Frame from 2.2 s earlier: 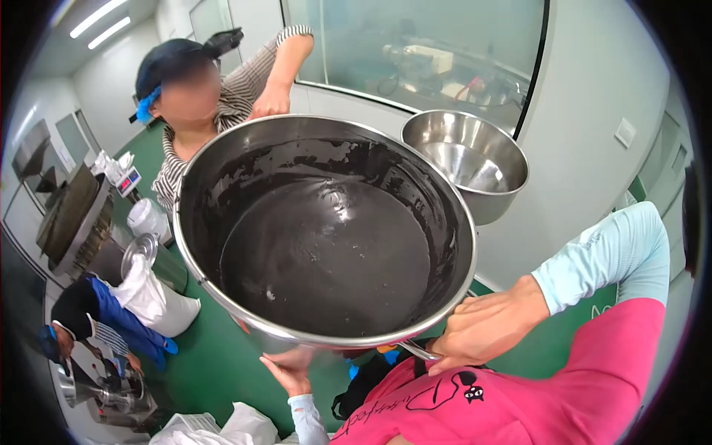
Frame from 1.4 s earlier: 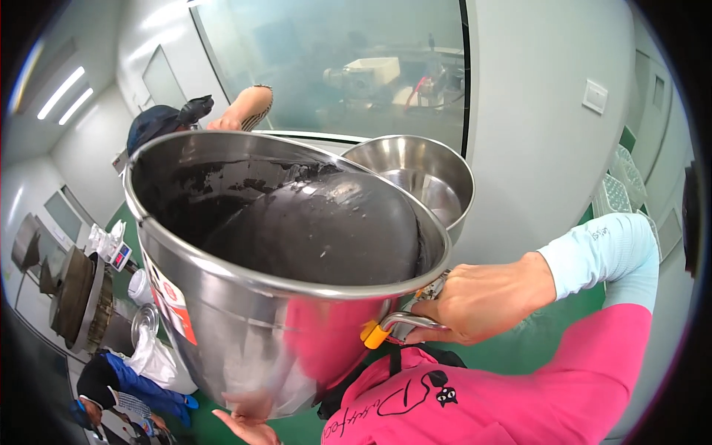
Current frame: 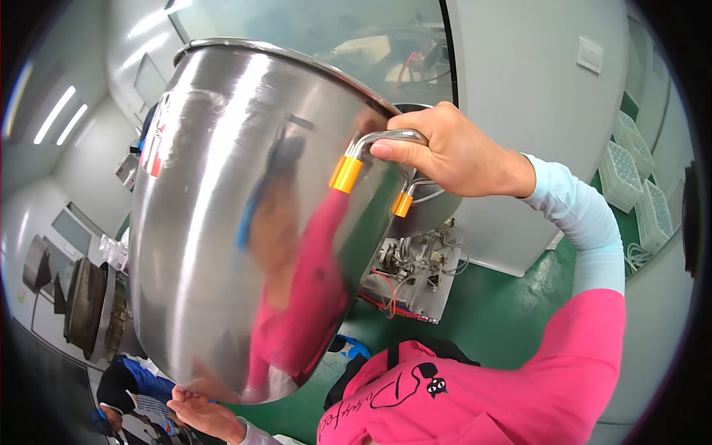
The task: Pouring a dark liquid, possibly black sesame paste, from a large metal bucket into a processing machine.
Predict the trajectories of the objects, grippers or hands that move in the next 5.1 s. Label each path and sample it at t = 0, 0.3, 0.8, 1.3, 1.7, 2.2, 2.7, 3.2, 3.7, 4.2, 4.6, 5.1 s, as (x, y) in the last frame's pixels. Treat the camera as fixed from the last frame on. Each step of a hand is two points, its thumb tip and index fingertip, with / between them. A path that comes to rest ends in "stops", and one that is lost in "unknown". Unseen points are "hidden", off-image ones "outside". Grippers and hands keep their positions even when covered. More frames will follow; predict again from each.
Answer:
large stainless steel bucket: (256, 217) (255, 193) (245, 193) (273, 182) (283, 198) (305, 187) (334, 170) (363, 162) (380, 148) (398, 147) (431, 138) (428, 145)
left hand: (165, 401)/(189, 391) (135, 374)/(153, 351) (132, 355)/(149, 330) (112, 321)/(119, 286) (137, 317)/(132, 284) (192, 246)/(172, 212) (247, 233)/(208, 191) (343, 209)/(272, 156) (419, 146)/(358, 90) (488, 158)/(429, 86) (519, 139)/(437, 82) (494, 129)/(454, 72)
right hand: (381, 153)/(382, 154) (368, 125)/(381, 140) (338, 96)/(359, 118) (395, 98)/(383, 116) (400, 104)/(395, 128) (419, 105)/(422, 129) (453, 109)/(456, 128) (463, 113)/(470, 130) (471, 123)/(473, 133) (470, 121)/(471, 131) (459, 126)/(464, 139) (456, 121)/(463, 134)

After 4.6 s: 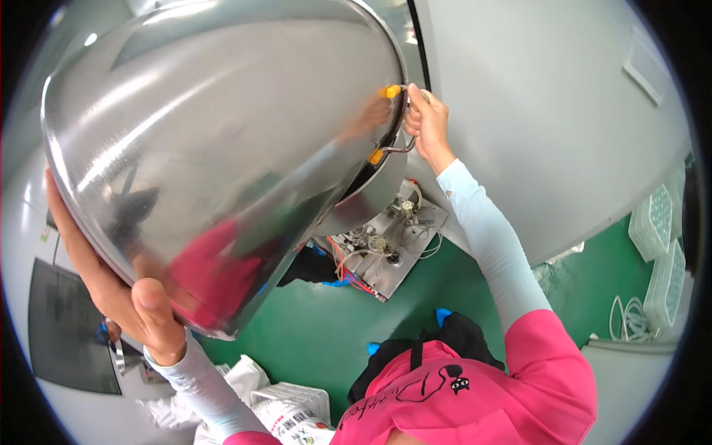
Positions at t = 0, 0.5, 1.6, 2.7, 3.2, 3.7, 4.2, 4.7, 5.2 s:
large stainless steel bucket: (222, 150) (251, 146) (249, 145) (241, 145) (202, 143) (196, 114) (212, 112) (201, 127) (183, 173)
left hand: (132, 293)/(57, 174) (192, 196)/(78, 123) (290, 279)/(273, 266) (287, 274)/(269, 252) (272, 314)/(248, 289) (152, 332)/(161, 294) (136, 301)/(159, 269) (148, 312)/(166, 273) (162, 326)/(182, 297)
right hand: (415, 86)/(421, 107) (416, 77)/(424, 99) (415, 64)/(426, 84) (417, 53)/(422, 68) (366, 43)/(377, 62) (357, 5)/(372, 29) (383, 1)/(403, 27) (383, 12)/(399, 39) unknown

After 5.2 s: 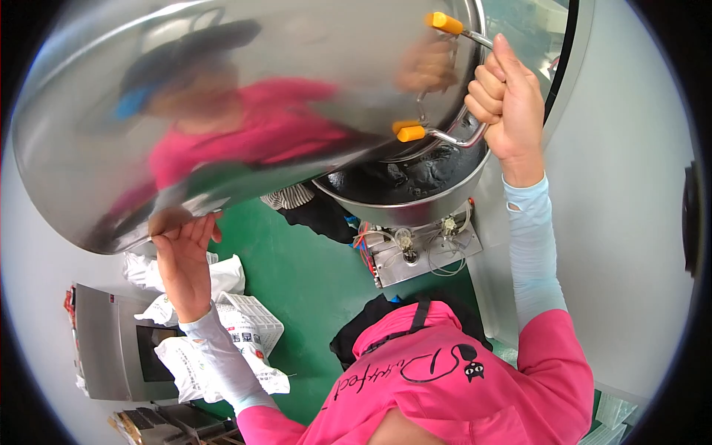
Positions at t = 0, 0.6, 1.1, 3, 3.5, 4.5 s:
large stainless steel bucket: (234, 100) (236, 112) (243, 111) (250, 82) (255, 84) (250, 94)
left hand: (152, 238)/(182, 218) (150, 250)/(182, 224) (154, 252)/(188, 232) (265, 250)/(254, 228) (276, 266)/(269, 244) (260, 201)/(252, 170)

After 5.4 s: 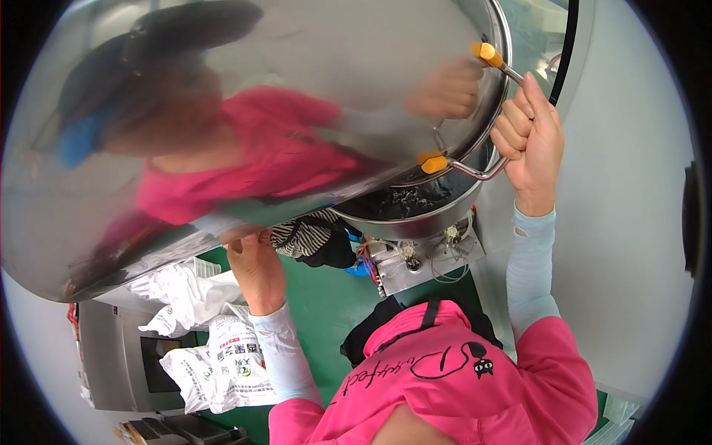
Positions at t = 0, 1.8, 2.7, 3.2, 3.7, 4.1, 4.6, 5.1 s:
large stainless steel bucket: (245, 122) (241, 137) (245, 124) (269, 102) (266, 96) (270, 96) (278, 100) (288, 78)
left hand: (250, 230)/(242, 215) (248, 225)/(238, 199) (254, 212)/(245, 187) (253, 217)/(242, 182) (250, 210)/(239, 175) (243, 196)/(224, 166) (232, 187)/(256, 162) (247, 187)/(276, 169)

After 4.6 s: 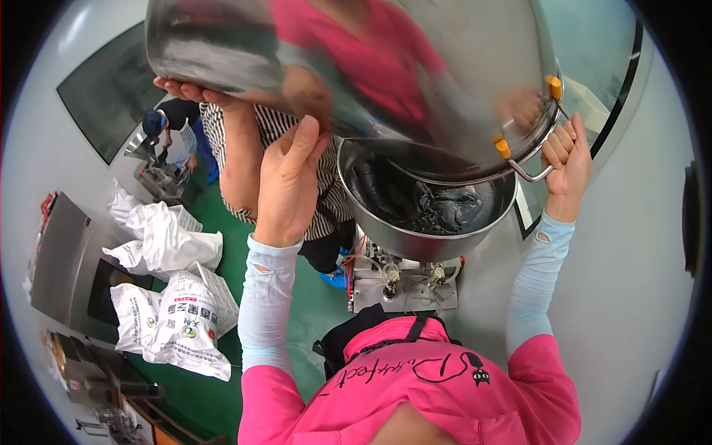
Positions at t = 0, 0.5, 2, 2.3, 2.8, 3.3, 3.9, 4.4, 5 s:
large stainless steel bucket: (373, 72) (378, 64) (400, 56) (398, 63) (404, 65) (399, 69) (385, 71) (366, 70) (361, 72)
left hand: (302, 120)/(324, 115) (318, 125)/(341, 128) (329, 138)/(345, 125) (331, 139)/(349, 126) (344, 142)/(353, 120) (342, 142)/(352, 120) (319, 157)/(337, 137) (301, 161)/(321, 145) (296, 164)/(318, 154)

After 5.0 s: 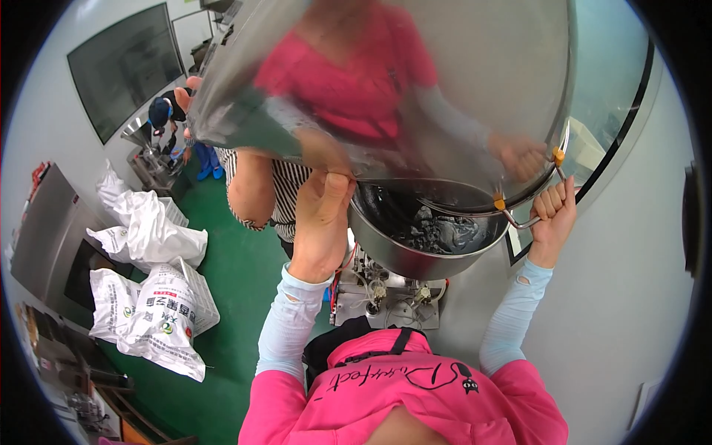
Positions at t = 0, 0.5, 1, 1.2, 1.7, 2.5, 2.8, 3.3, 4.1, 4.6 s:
large stainless steel bucket: (395, 95) (395, 90) (400, 89) (403, 89) (411, 90) (423, 88) (423, 90) (413, 88) (382, 103) (348, 115)
left hand: (332, 172)/(347, 165) (328, 164)/(346, 161) (338, 152)/(357, 155) (340, 152)/(357, 155) (358, 148)/(367, 140) (371, 145)/(377, 145) (371, 145)/(377, 145) (356, 157)/(362, 155) (317, 189)/(335, 179) (283, 215)/(315, 195)
right hand: (571, 177)/(565, 204) (572, 176)/(565, 203) (568, 179)/(563, 206) (566, 179)/(561, 206) (565, 181)/(558, 205) (563, 183)/(557, 205) (564, 183)/(558, 205) (565, 180)/(560, 204) (571, 175)/(565, 203) (573, 162)/(566, 194)

